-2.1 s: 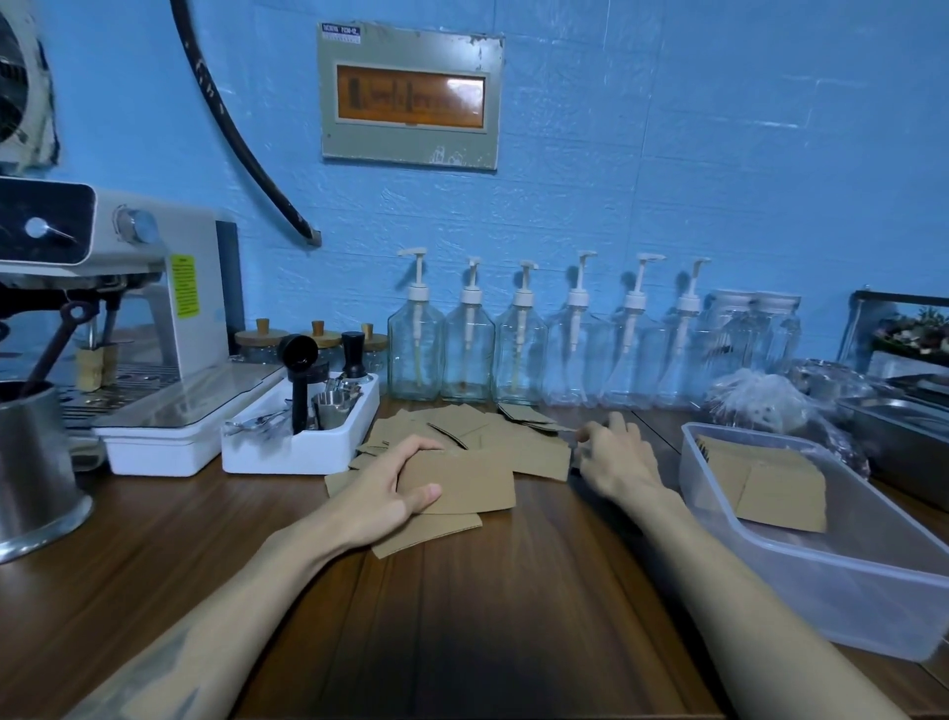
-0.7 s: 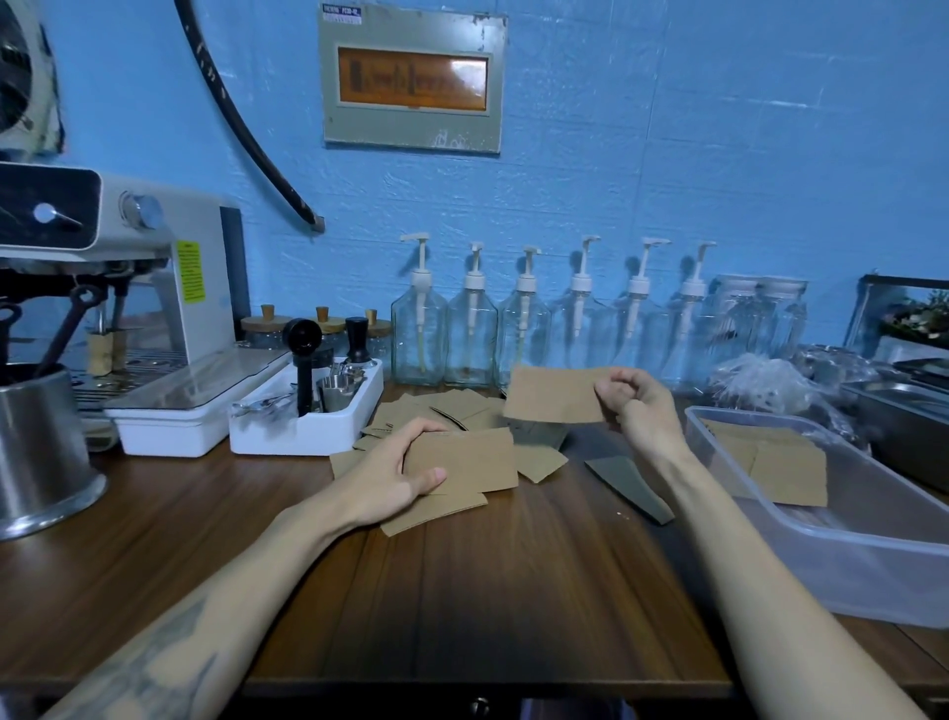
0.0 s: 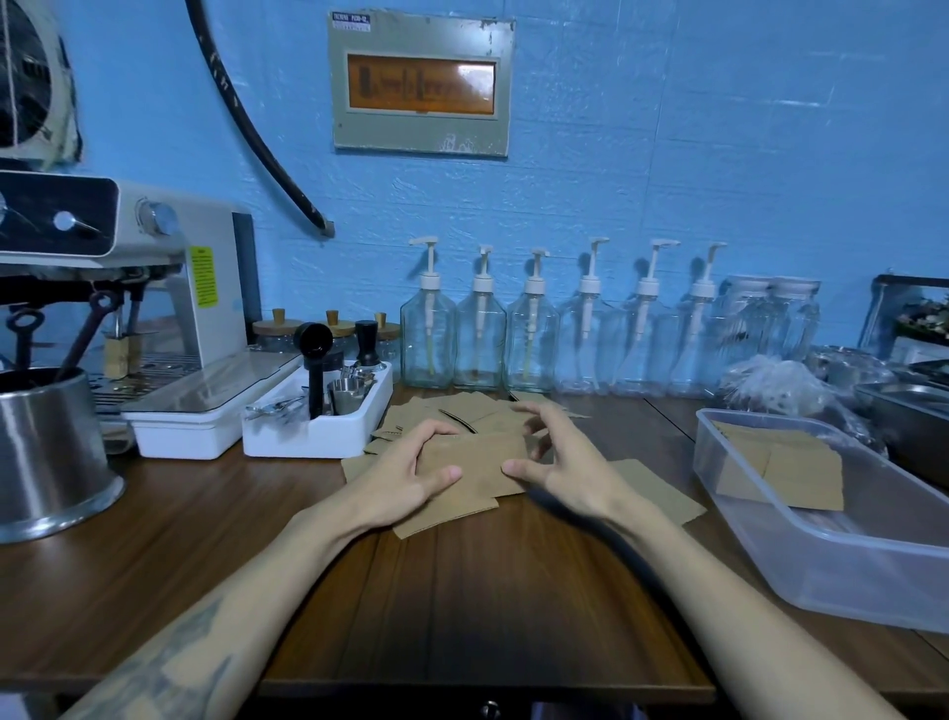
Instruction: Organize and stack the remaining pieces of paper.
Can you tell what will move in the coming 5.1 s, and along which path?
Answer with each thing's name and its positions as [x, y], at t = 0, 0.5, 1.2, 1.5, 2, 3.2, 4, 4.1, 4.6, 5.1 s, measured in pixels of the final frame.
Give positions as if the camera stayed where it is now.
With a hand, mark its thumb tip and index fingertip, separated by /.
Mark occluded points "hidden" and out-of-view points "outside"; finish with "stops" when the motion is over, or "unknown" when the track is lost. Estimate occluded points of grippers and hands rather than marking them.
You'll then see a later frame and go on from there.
stack of brown paper sleeves: [473, 466] [471, 467] [471, 468] [467, 466] [466, 468] [460, 452] [467, 468] [466, 466] [471, 470] [474, 459]
brown paper sleeve: [655, 491] [655, 491] [634, 480] [588, 451] [516, 431] hidden hidden hidden hidden hidden
brown paper sleeve: hidden hidden hidden hidden hidden [542, 472] [552, 452] [558, 414] [492, 465] hidden
left hand: [461, 465]/[464, 435] [462, 464]/[470, 435] [455, 467]/[464, 437] [453, 466]/[460, 437] [455, 472]/[458, 436] [443, 455]/[441, 428] [448, 471]/[446, 441] [447, 472]/[446, 441] [460, 468]/[446, 441] [464, 462]/[457, 423]
right hand: [503, 461]/[510, 408] [496, 467]/[484, 433] [604, 467]/[643, 466] [585, 445]/[588, 421] [537, 415]/[519, 394] [539, 432]/[534, 416] [554, 463]/[564, 432] [569, 430]/[572, 406] [506, 464]/[511, 396] [495, 469]/[490, 410]

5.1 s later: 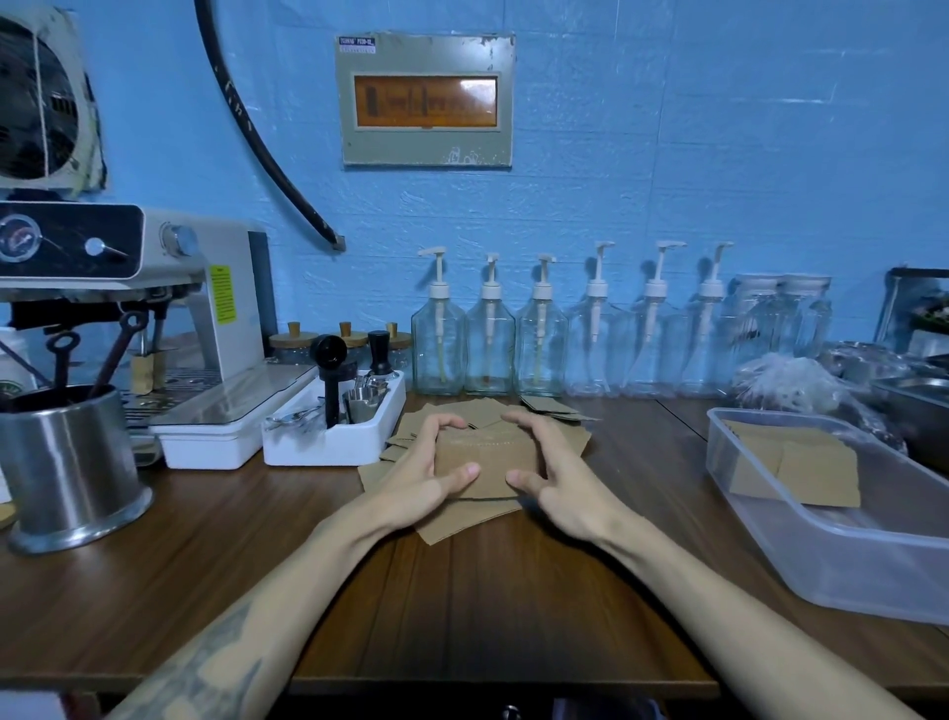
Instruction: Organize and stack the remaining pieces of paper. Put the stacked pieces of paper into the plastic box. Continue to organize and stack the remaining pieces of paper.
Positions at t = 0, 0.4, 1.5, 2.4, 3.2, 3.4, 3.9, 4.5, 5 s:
stack of brown paper sleeves: [486, 463] [487, 474] [532, 445] [870, 464] [826, 490] [829, 490] [833, 491] [844, 498] [844, 498]
left hand: [477, 466]/[469, 428] [477, 476]/[470, 441] [513, 483]/[488, 421] [789, 464]/[721, 446] [767, 475]/[752, 451] [782, 476]/[756, 452] [745, 451]/[740, 445] [559, 453]/[547, 420] [444, 479]/[432, 447]
right hand: [507, 472]/[501, 415] [504, 474]/[497, 438] [551, 440]/[555, 420] [871, 462]/[885, 442] [815, 483]/[815, 456] [817, 481]/[814, 441] [812, 485]/[808, 441] [619, 425]/[616, 399] [479, 482]/[484, 444]

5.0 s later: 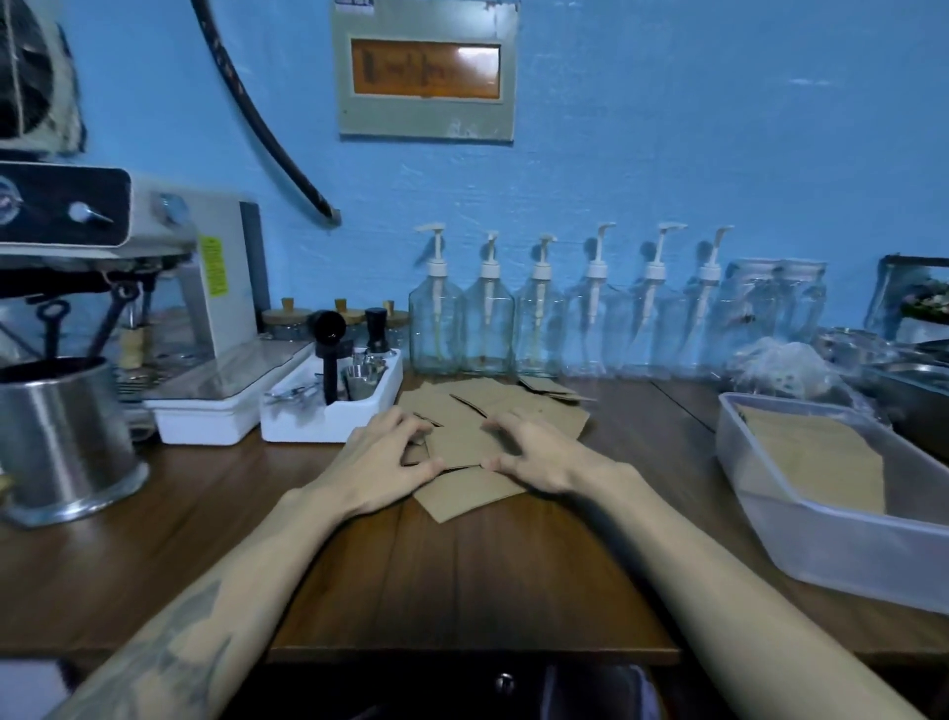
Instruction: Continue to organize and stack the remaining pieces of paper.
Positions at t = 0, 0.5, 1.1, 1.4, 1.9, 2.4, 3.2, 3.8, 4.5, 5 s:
second stack of brown paper sleeves: [467, 447] [481, 445] [506, 435] [507, 425] [484, 397] [469, 433] [461, 434] [447, 437] [457, 434] [461, 439]
brown paper sleeve: [467, 493] [467, 493] [467, 493] [467, 493] [467, 493] [467, 493] [462, 498] [506, 410] [473, 429] hidden
left hand: [447, 456]/[434, 425] [452, 457]/[443, 422] [453, 458]/[444, 434] [457, 453]/[452, 436] [458, 418]/[447, 425] [444, 439]/[447, 402] [430, 437]/[441, 410] [435, 456]/[447, 415] [448, 444]/[450, 411] [439, 440]/[452, 415]
right hand: [481, 460]/[485, 422] [494, 462]/[497, 427] [518, 452]/[516, 408] [521, 423]/[517, 413] [503, 406]/[506, 378] [511, 434]/[510, 435] [470, 506]/[471, 472] [517, 427]/[547, 341] [501, 426]/[506, 381] [497, 424]/[489, 396]

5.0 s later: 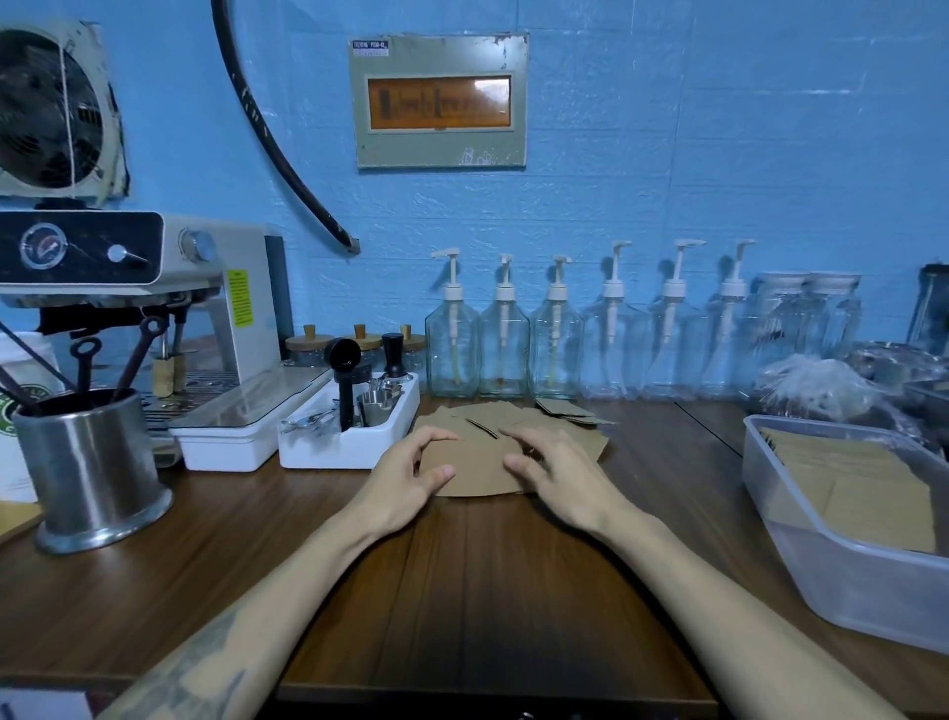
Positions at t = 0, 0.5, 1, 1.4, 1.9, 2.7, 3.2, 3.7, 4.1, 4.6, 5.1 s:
second stack of brown paper sleeves: [473, 466] [443, 441] [467, 465] [462, 474] [474, 474] [529, 459] [558, 452] [552, 452] [555, 448] [551, 453] [544, 455]
brown paper sleeve: hidden [492, 474] [555, 411] [515, 449] hidden hidden hidden hidden hidden hidden hidden
brown paper sleeve: hidden hidden hidden hidden hidden [458, 437] [489, 451] [482, 457] [475, 451] [455, 452] [446, 422]
left hand: [451, 467]/[463, 441] [418, 444]/[422, 420] [450, 463]/[451, 437] [474, 499]/[461, 449] [460, 474]/[463, 449] [441, 461]/[445, 449] [492, 450]/[485, 421] [495, 469]/[476, 432] [489, 468]/[468, 424] [437, 465]/[434, 433] [431, 410]/[413, 380]
right hand: [509, 451]/[501, 421] [507, 481]/[507, 442] [571, 428]/[589, 385] [529, 444]/[539, 426] [501, 470]/[481, 438] [564, 456]/[543, 433] [593, 451]/[570, 426] [587, 452]/[564, 427] [589, 450]/[569, 422] [586, 458]/[565, 430] [578, 458]/[558, 430]

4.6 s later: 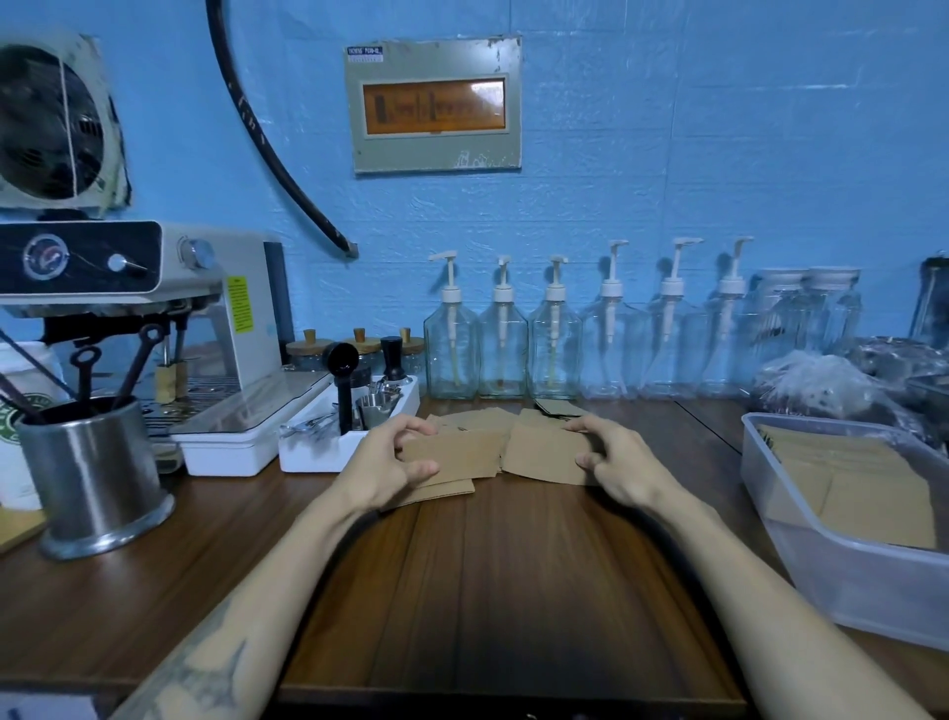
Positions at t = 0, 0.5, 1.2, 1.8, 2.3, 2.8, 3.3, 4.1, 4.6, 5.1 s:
second stack of brown paper sleeves: [549, 454] [541, 456] [503, 470] [528, 453] [560, 455] [558, 452] [534, 463] [518, 468] [549, 464] [563, 459]
brown paper sleeve: [452, 454] [442, 424] hidden hidden hidden hidden hidden hidden hidden hidden
brown paper sleeve: hidden hidden hidden [454, 450] [473, 454] [461, 456] [471, 444] hidden hidden hidden
left hand: [435, 468]/[432, 436] [428, 413]/[409, 384] [487, 469]/[485, 426] [448, 450]/[444, 435] [478, 460]/[460, 425] [460, 470]/[449, 435] [476, 438]/[468, 404] [496, 469]/[497, 429] [470, 435]/[474, 426] [507, 441]/[470, 408]
right hand: [584, 458]/[563, 430] [576, 459]/[555, 431] [541, 484]/[511, 440] [559, 463]/[547, 429] [590, 462]/[576, 431] [587, 461]/[574, 430] [562, 469]/[536, 432] [536, 476]/[524, 438] [574, 472]/[560, 440] [584, 468]/[573, 435]

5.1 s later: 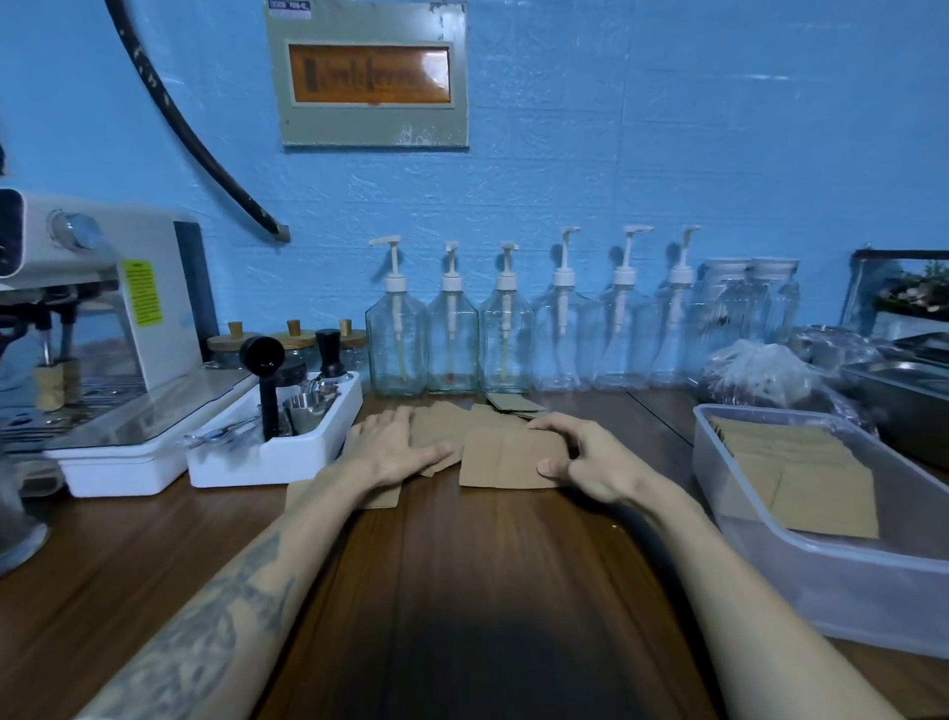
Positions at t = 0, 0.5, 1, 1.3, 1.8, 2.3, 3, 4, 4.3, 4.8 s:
second stack of brown paper sleeves: [513, 459] [507, 457] [510, 461] [497, 471] [483, 465] [479, 465] [485, 464] [492, 462] [484, 463] [477, 465]
brown paper sleeve: [432, 442] [413, 410] [452, 446] [464, 439] hidden hidden hidden hidden hidden hidden
brown paper sleeve: hidden hidden hidden hidden [372, 436] [372, 436] [405, 450] [423, 416] [466, 459] hidden
left hand: [454, 440]/[416, 405] [412, 417]/[382, 347] [455, 422]/[441, 370] [475, 457]/[455, 373] [465, 480]/[464, 406] [452, 445]/[454, 407] [419, 458]/[400, 433] [397, 388]/[394, 373] [444, 467]/[412, 444] [451, 471]/[457, 415]
right hand: [536, 467]/[523, 434] [532, 468]/[515, 429] [529, 474]/[501, 429] [533, 486]/[495, 441] [501, 475]/[488, 413] [500, 478]/[497, 442] [515, 472]/[503, 444] [514, 469]/[502, 430] [535, 481]/[495, 428] [496, 471]/[481, 425]

